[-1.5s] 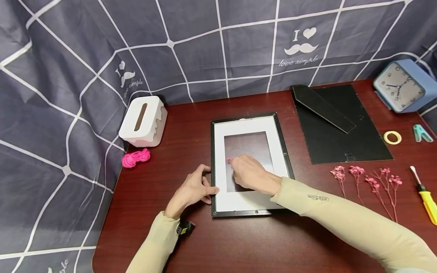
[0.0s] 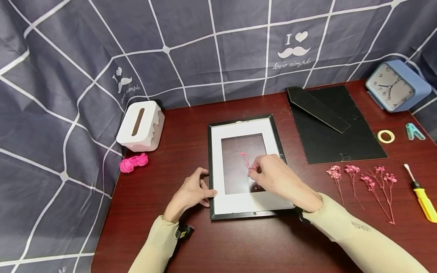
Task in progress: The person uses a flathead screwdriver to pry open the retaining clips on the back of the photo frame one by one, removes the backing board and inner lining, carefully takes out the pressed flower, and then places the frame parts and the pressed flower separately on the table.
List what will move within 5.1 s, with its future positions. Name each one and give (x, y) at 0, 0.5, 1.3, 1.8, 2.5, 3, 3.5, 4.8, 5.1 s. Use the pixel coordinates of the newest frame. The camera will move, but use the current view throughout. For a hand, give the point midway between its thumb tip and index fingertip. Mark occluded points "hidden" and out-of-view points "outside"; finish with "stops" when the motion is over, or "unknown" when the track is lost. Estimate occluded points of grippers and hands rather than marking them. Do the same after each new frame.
long-stemmed pink dried flower sprig: (247, 162) (277, 166) (315, 170) (320, 172) stops
right hand: (256, 175) (284, 180) (323, 185) (329, 186) (326, 187) (298, 180) (264, 181) (259, 178) (259, 177)

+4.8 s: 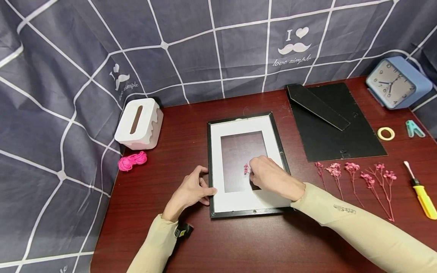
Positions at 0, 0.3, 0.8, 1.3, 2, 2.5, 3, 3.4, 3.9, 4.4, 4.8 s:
short pink dried flower sprig: (247, 169) (248, 169) (251, 167) (260, 168) (280, 171) (295, 173) (311, 174) stops
right hand: (259, 176) (259, 175) (263, 176) (269, 180) (286, 181) (300, 183) (317, 184) (322, 183) (321, 184) (305, 191) (295, 197)

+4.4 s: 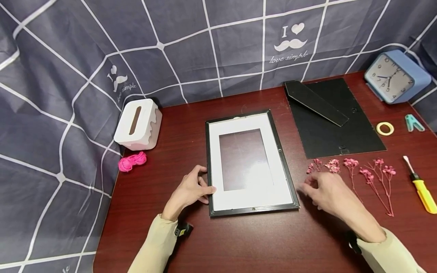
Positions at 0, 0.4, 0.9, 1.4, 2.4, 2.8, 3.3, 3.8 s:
left hand: (214, 180) (214, 181) (220, 187) (222, 192) (227, 191) (226, 191) (225, 190) (224, 186)
right hand: (304, 188) (294, 194) stops

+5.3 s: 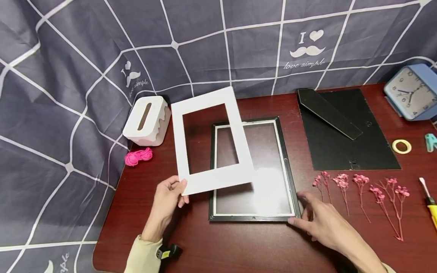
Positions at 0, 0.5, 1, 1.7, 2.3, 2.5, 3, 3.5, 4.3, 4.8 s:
white mat board: (210, 140) (193, 137) stops
black photo frame: (251, 170) (251, 170) (253, 171) (263, 178) (264, 179) stops
clear plastic pane: (251, 169) (251, 169) (252, 170) (263, 177) (264, 178) stops
left hand: (190, 183) (171, 169) (170, 165) (170, 164) (169, 168) (168, 169) (166, 170) (166, 167) (229, 197) (229, 199)
right hand: (295, 208) (293, 201) (297, 200) (310, 207) (311, 209) (311, 210) (311, 209) (311, 210) (311, 216) (314, 224)

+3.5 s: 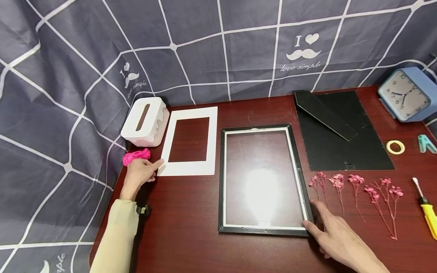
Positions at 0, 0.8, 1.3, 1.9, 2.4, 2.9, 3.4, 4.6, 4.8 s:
black photo frame: (261, 179) (260, 183) (261, 182) (262, 183) (264, 188) (259, 201) (257, 210) stops
clear plastic pane: (261, 178) (260, 182) (261, 181) (264, 180) (283, 177) (293, 133) (269, 106) (256, 123) (256, 123)
left hand: (164, 168) (226, 197) (227, 199) (230, 198) (229, 203) (223, 220) (216, 236) (217, 231) (217, 230)
right hand: (308, 210) (307, 215) (310, 223) (310, 219) (343, 211) (355, 150) (321, 96) (286, 94) (286, 97)

